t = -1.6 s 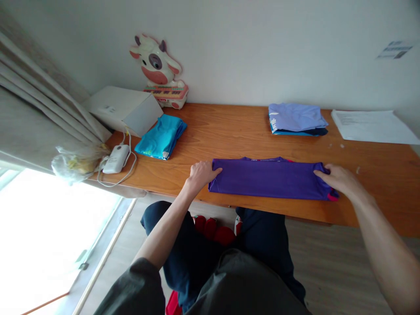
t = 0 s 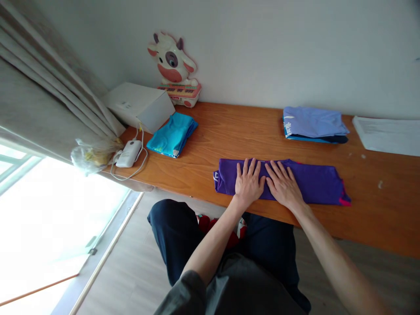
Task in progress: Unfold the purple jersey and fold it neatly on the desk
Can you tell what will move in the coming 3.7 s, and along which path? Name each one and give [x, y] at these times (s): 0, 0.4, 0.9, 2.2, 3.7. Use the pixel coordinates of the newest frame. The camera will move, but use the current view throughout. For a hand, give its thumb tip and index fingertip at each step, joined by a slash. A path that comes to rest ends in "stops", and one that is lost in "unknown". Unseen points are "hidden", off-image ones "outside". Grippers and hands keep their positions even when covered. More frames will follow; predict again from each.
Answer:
purple jersey: [281, 182] [272, 181] [232, 179] [224, 180] [224, 182]
left hand: [265, 177]/[261, 163] [255, 177]/[253, 162] [218, 176]/[216, 161] [175, 171]/[173, 167] [178, 177]/[173, 170]
right hand: [269, 180]/[266, 165] [259, 178]/[259, 164] [220, 178]/[223, 164] [263, 184]/[268, 168] [263, 185]/[267, 170]

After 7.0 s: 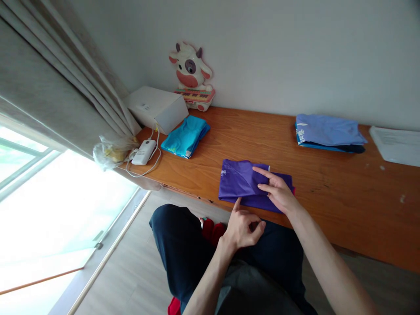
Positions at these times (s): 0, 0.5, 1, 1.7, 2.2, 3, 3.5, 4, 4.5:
purple jersey: [251, 185] [260, 186] [262, 188] [262, 188] [261, 187] [261, 187] [261, 187] [260, 187] [270, 185]
left hand: [264, 224]/[259, 232] [255, 220]/[246, 230] [250, 219]/[239, 227] [248, 217]/[239, 229] [267, 189]/[269, 182] [252, 185]/[250, 169] [235, 175]/[232, 166] [230, 173]/[233, 169] [228, 174]/[232, 166]
right hand: [257, 186]/[253, 169] [282, 196]/[284, 176] [284, 202]/[288, 182] [288, 205]/[290, 184] [277, 187]/[272, 171] [267, 186]/[267, 170] [289, 188]/[297, 181] [282, 188]/[288, 185] [295, 184]/[293, 172]

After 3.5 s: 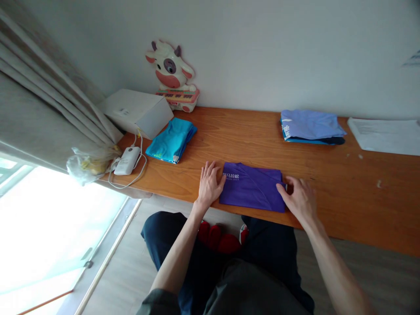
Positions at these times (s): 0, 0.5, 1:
right hand: [278, 185]/[285, 178] [271, 186]/[276, 183] [283, 182]/[280, 170]

